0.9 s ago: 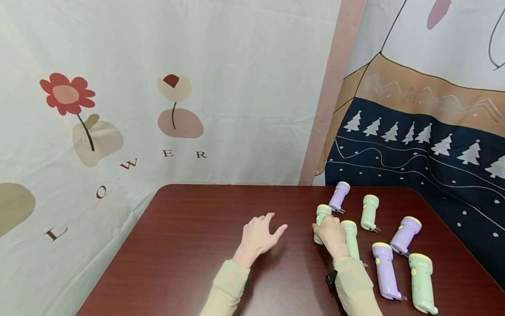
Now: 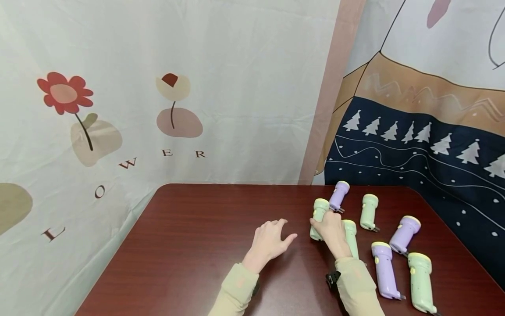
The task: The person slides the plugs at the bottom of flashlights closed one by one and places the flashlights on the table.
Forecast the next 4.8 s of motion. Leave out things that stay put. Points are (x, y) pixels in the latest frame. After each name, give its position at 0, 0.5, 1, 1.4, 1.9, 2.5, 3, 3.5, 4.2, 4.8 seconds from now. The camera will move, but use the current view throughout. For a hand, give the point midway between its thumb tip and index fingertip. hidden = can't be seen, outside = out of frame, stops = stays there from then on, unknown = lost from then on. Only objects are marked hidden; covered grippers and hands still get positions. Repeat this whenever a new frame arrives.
light green flashlight: (319, 219) (313, 220) (311, 220) (308, 220) stops
left hand: (284, 229) (293, 236) (298, 241) (296, 240) (294, 239) (293, 237) (291, 240) stops
right hand: (310, 224) (307, 221) (305, 220) (302, 220) stops

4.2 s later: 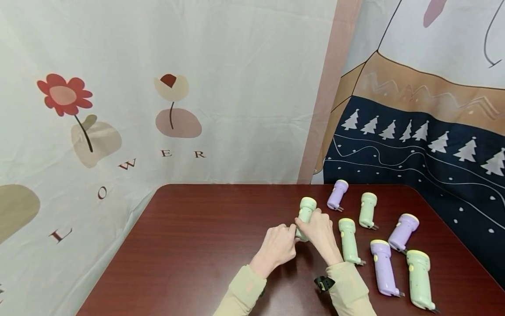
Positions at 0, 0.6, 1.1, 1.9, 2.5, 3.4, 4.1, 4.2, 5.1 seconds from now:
light green flashlight: (305, 219) (304, 220) (299, 218) (269, 217) (221, 227) (212, 231) stops
left hand: (288, 237) (287, 238) (285, 233) (234, 213) (193, 217) (188, 222) (202, 224) stops
right hand: (298, 220) (298, 220) (293, 219) (261, 217) (213, 227) (203, 232) (230, 223) (239, 220) (337, 221)

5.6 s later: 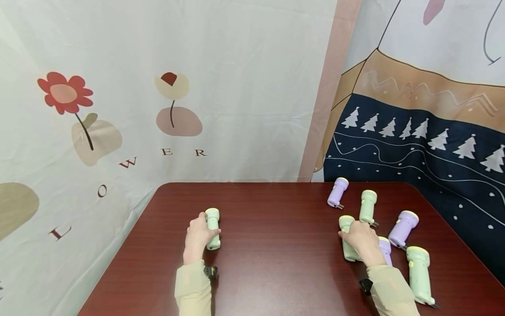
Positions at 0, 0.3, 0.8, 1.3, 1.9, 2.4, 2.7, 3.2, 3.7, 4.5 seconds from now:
light green flashlight: (349, 238) (348, 238) (348, 237) (345, 229) (337, 221) (328, 216) (323, 217) (317, 216) (313, 217) (311, 219)
left hand: (205, 224) (205, 224) (205, 224) (208, 215) (225, 210) (245, 212) (265, 218) (293, 229) (303, 233) (303, 233)
right hand: (341, 235) (339, 237) (341, 236) (339, 227) (331, 218) (322, 212) (316, 211) (311, 212) (306, 215) (304, 216)

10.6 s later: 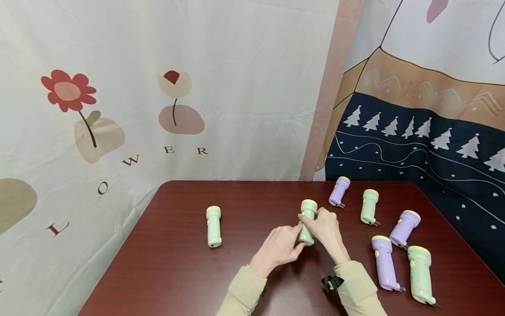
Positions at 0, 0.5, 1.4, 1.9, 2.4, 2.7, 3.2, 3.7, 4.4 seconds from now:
light green flashlight: (308, 222) (307, 224) (306, 226) (287, 222) (249, 219) (238, 220) (232, 223) stops
left hand: (296, 237) (293, 236) (221, 223) (216, 228) stops
right hand: (301, 219) (300, 221) (298, 223) (278, 219) (240, 217) (228, 217) (222, 220) stops

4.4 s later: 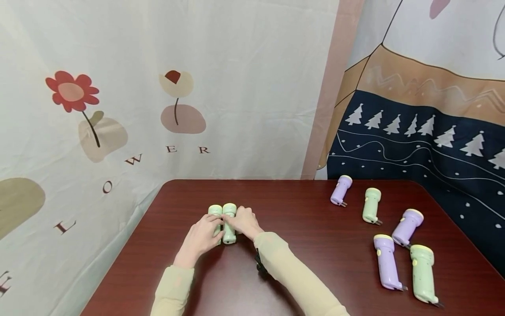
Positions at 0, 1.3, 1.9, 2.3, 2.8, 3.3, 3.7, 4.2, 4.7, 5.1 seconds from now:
purple flashlight: (387, 262) (387, 262) (387, 262) (385, 261) (385, 261) (384, 260) (380, 255) (374, 244) (363, 236) (353, 229)
right hand: (222, 218) (330, 213) (378, 237) (379, 245) (374, 257) (375, 254) (371, 249) (366, 238) (355, 228) (345, 222)

